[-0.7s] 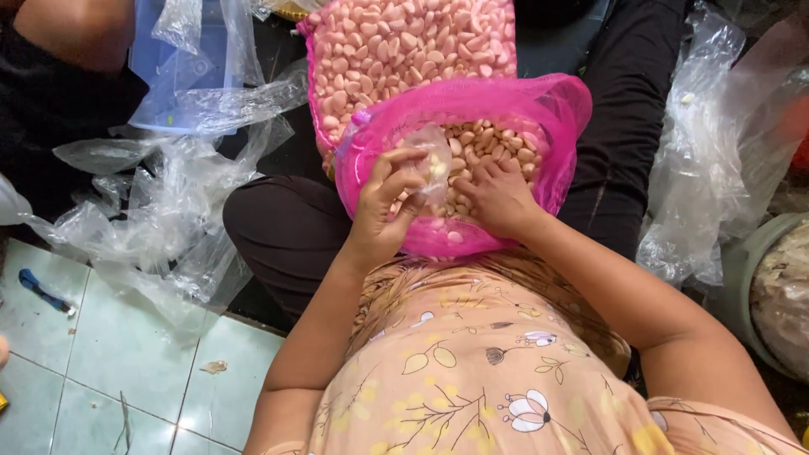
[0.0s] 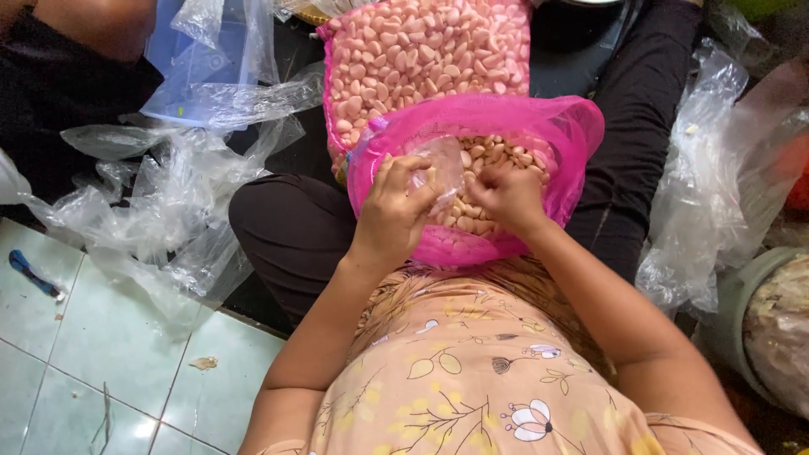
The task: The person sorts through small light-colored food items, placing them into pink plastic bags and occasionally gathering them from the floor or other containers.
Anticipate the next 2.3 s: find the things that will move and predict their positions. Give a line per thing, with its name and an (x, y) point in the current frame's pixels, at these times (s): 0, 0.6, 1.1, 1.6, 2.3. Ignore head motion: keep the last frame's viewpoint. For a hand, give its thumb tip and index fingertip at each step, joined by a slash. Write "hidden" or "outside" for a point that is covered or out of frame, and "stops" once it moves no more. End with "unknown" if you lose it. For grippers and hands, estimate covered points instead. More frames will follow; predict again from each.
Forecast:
small clear plastic bag: (439, 171) (446, 187) (437, 192) (434, 203) (428, 205)
handful of peeled garlic cloves: (493, 181) (483, 139) (443, 172) (437, 198) (427, 201)
left hand: (442, 197)/(441, 191) (454, 206)/(457, 203) (452, 211)/(448, 211) (448, 232)/(443, 227) (430, 236)/(429, 229)
right hand: (475, 181)/(484, 184) (494, 103)/(472, 109) (471, 130)/(442, 129) (486, 130)/(467, 113) (441, 215)/(447, 210)

